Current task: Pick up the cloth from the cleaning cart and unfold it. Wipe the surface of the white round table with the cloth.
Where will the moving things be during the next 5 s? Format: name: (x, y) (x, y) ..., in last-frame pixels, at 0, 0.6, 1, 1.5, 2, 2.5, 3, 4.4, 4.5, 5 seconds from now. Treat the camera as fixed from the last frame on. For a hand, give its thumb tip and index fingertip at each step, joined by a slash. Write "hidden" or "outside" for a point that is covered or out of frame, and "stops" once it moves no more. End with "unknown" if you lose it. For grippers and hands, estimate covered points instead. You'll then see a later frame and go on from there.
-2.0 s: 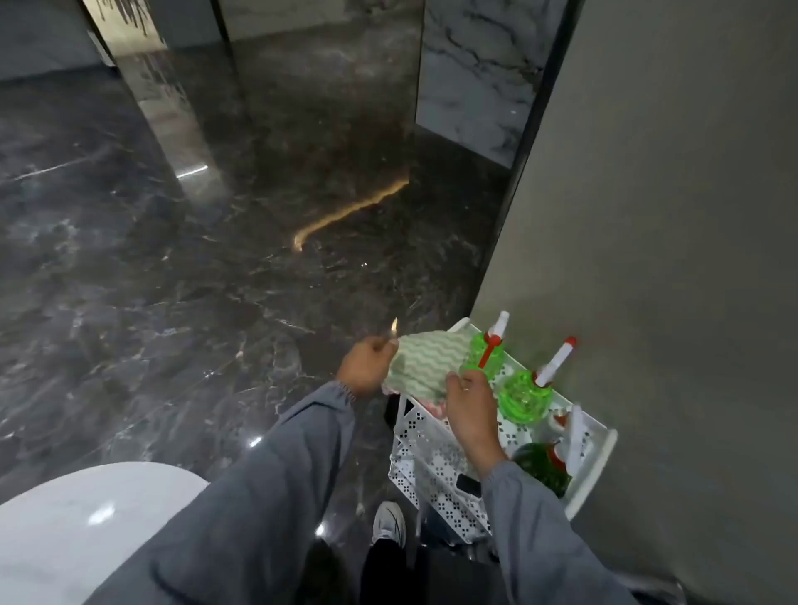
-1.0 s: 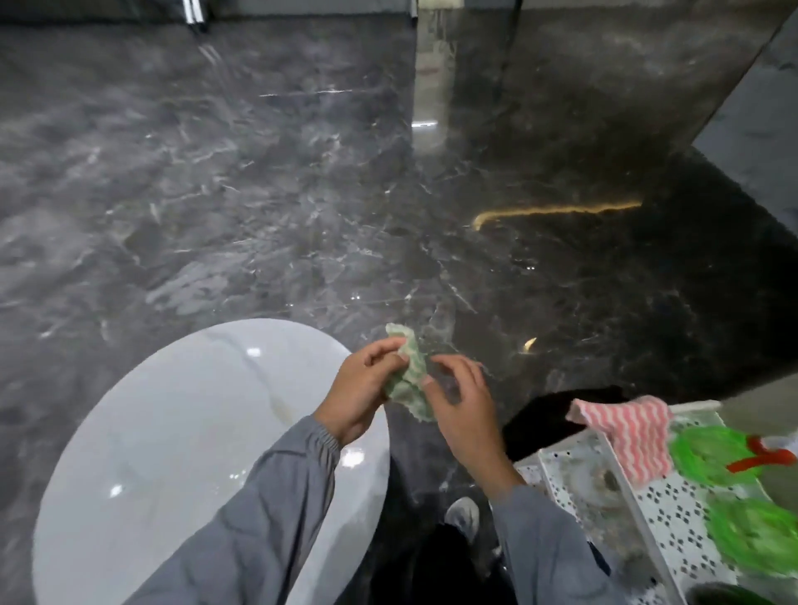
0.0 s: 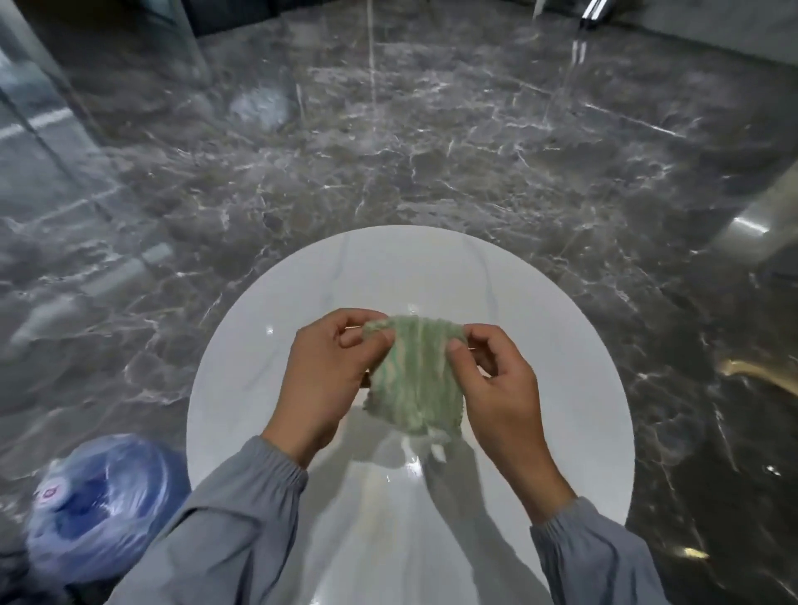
green striped cloth: (416, 374) (405, 517) outside (401, 604) (408, 583) (430, 580) outside (451, 581) (519, 511) outside
left hand: (391, 337)/(391, 327) (397, 471)/(426, 460) (419, 580)/(421, 532) (383, 546)/(383, 543) (382, 543)/(371, 515) (332, 544)/(330, 531) (334, 547)/(326, 533) (339, 545)/(332, 542) stops
right hand: (455, 344)/(451, 343) (437, 488)/(423, 476) (460, 587)/(419, 573) (427, 568)/(437, 573) (421, 544)/(427, 515) (406, 596)/(395, 536) outside/(370, 572) outside/(411, 536) (497, 522)/(487, 469) outside/(374, 592)

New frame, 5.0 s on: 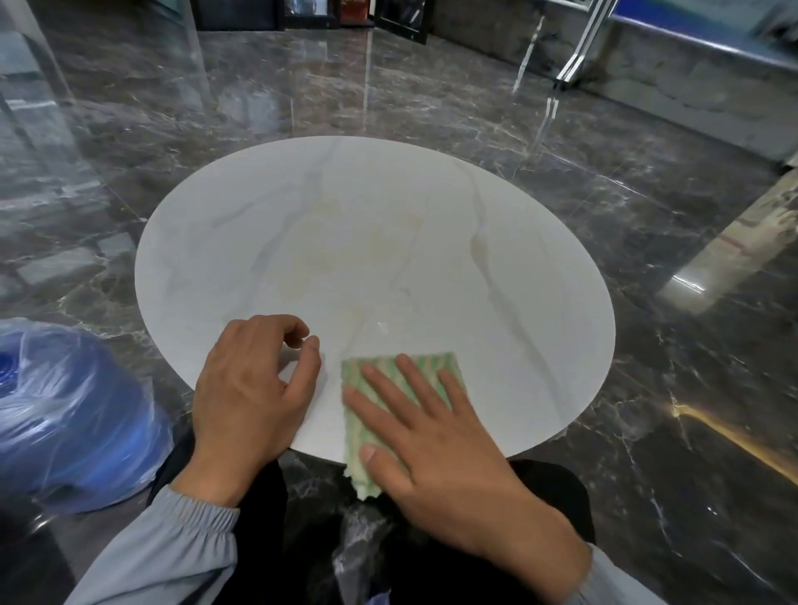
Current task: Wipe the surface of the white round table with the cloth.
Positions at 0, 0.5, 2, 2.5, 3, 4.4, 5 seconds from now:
green striped cloth: (399, 418) (444, 371) (470, 370) (564, 301) (463, 344) (458, 342) (491, 332)
left hand: (308, 339)/(300, 340) (309, 343)/(301, 345) (312, 348)/(309, 352) (308, 349)/(307, 352) (307, 353)/(307, 354) (309, 350)/(307, 353) (295, 339)/(294, 361)
right hand: (369, 446)/(345, 382) (409, 386)/(401, 333) (449, 381)/(432, 330) (542, 303)/(538, 276) (447, 354)/(431, 312) (434, 360)/(415, 315) (463, 346)/(452, 306)

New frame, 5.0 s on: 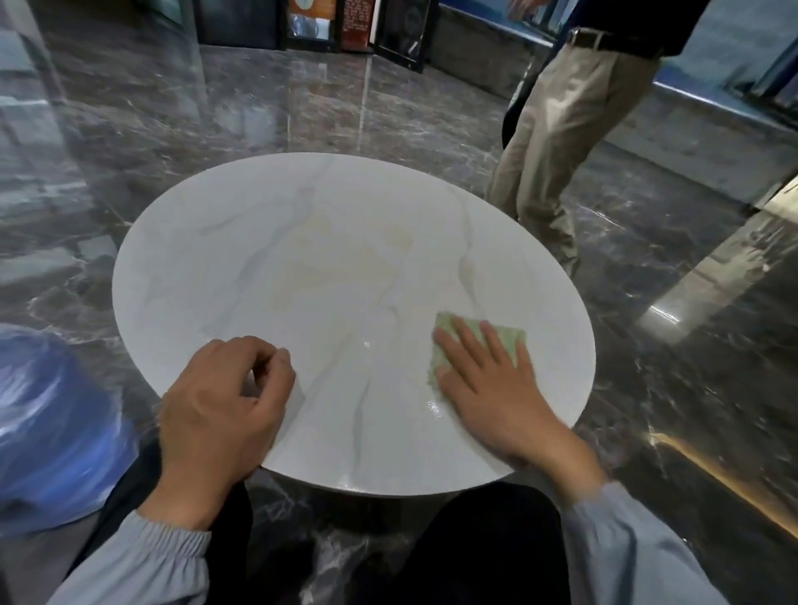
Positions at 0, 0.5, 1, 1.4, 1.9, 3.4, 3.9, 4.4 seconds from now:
green striped cloth: (475, 354) (534, 339) (439, 363) (349, 377) (379, 331) (241, 369) (233, 374) (182, 289)
left hand: (276, 353)/(273, 376) (279, 355)/(259, 403) (275, 354)/(252, 403) (256, 341)/(251, 381) (136, 274)/(148, 263) (71, 280)/(108, 254) (39, 275)/(70, 247) (47, 284)/(73, 254)
right hand: (446, 367)/(437, 326) (514, 343)/(510, 310) (420, 378)/(403, 334) (310, 399)/(300, 343) (343, 346)/(340, 304) (208, 392)/(177, 346) (213, 407)/(173, 366) (148, 314)/(124, 281)

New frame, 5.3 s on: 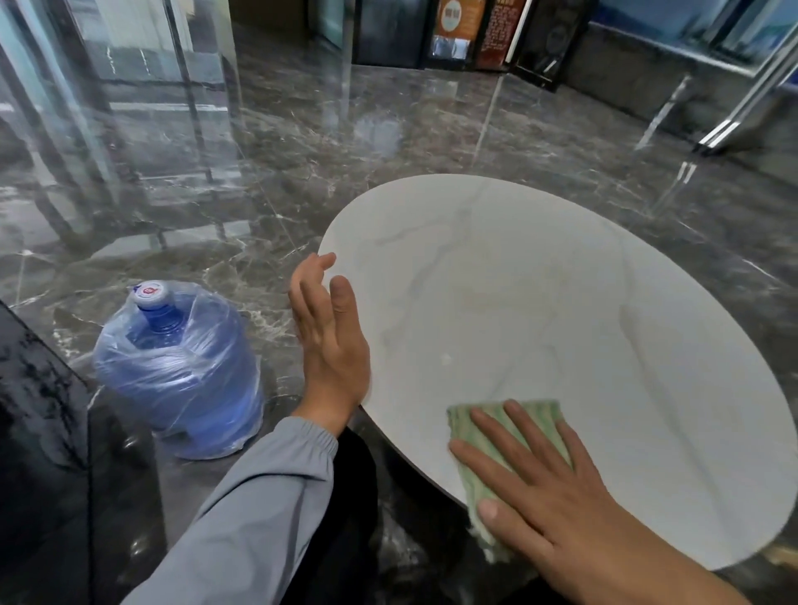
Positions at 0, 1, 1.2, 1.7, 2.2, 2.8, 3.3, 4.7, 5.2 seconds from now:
green striped cloth: (510, 472) (507, 464) (428, 351) (482, 432) (425, 357) (546, 494) (421, 419) (429, 428) (706, 486)
left hand: (330, 282)/(334, 258) (370, 282)/(368, 279) (365, 279)/(362, 274) (372, 282)/(363, 273) (371, 282)/(364, 277) (367, 284)/(365, 277) (280, 287)/(303, 278) (368, 322)/(370, 320) (504, 400)/(486, 386)
right hand: (479, 492)/(445, 438) (473, 487)/(446, 434) (398, 358)/(384, 316) (456, 459)/(432, 400) (391, 368)/(380, 323) (508, 530)/(488, 460) (384, 453)/(368, 389) (407, 487)/(378, 428) (680, 488)/(658, 436)

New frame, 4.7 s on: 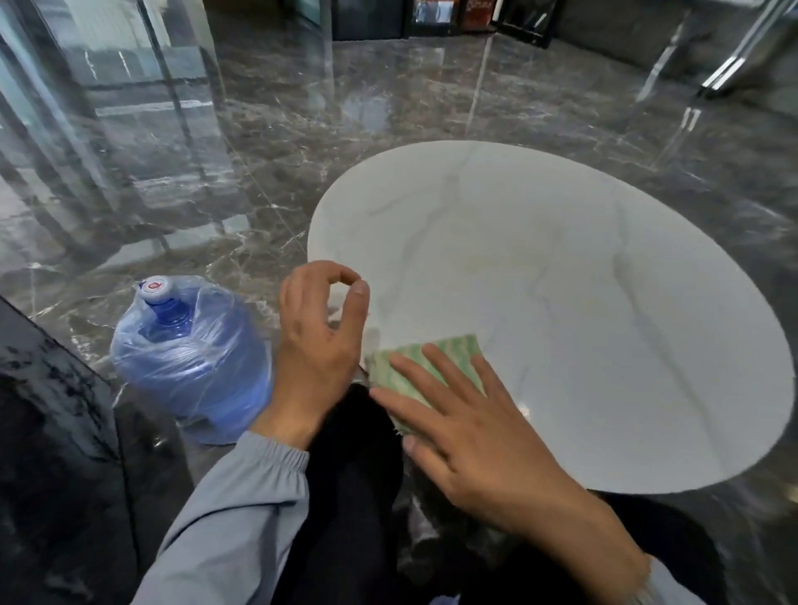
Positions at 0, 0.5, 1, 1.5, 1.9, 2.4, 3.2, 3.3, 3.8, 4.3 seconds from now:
green striped cloth: (425, 380) (696, 411) (586, 446) (734, 370) (704, 417) (753, 338) (746, 427) (750, 418) (752, 429) (743, 559)
left hand: (356, 285)/(359, 284) (494, 348)/(478, 338) (507, 376)/(494, 369) (564, 404)/(542, 389) (564, 404)/(539, 386) (642, 434)/(618, 401) (640, 435)/(616, 399) (643, 435)/(619, 397) (653, 436)/(626, 396) (631, 424)/(606, 406)
right hand: (408, 435)/(376, 384) (670, 414)/(649, 371) (543, 458)/(532, 409) (726, 367)/(714, 345) (667, 416)/(667, 383) (757, 340)/(749, 318) (750, 420)/(790, 416) (758, 410)/(789, 407) (751, 412)/(731, 425) (751, 509)/(730, 511)

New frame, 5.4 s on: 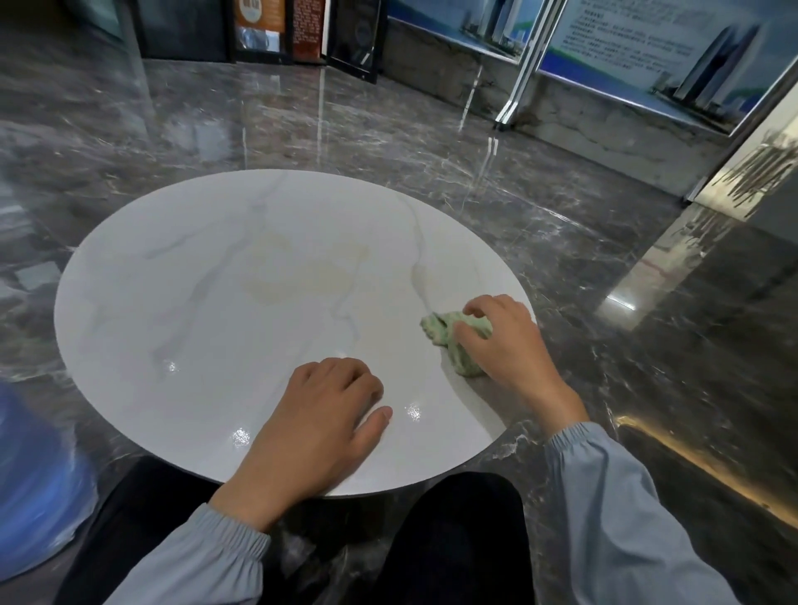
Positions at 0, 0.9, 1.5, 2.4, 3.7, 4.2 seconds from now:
green striped cloth: (459, 341) (439, 300) (439, 341) (390, 359) (406, 350) (414, 379)
left hand: (381, 409)/(373, 406) (379, 410)/(371, 406) (377, 407)/(370, 401) (372, 401)/(364, 396) (362, 396)/(359, 403) (359, 397)/(357, 403)
right hand: (461, 325)/(465, 313) (458, 248)/(454, 258) (419, 340)/(419, 309) (395, 349)/(403, 356) (385, 341)/(381, 307) (399, 375)/(394, 336)

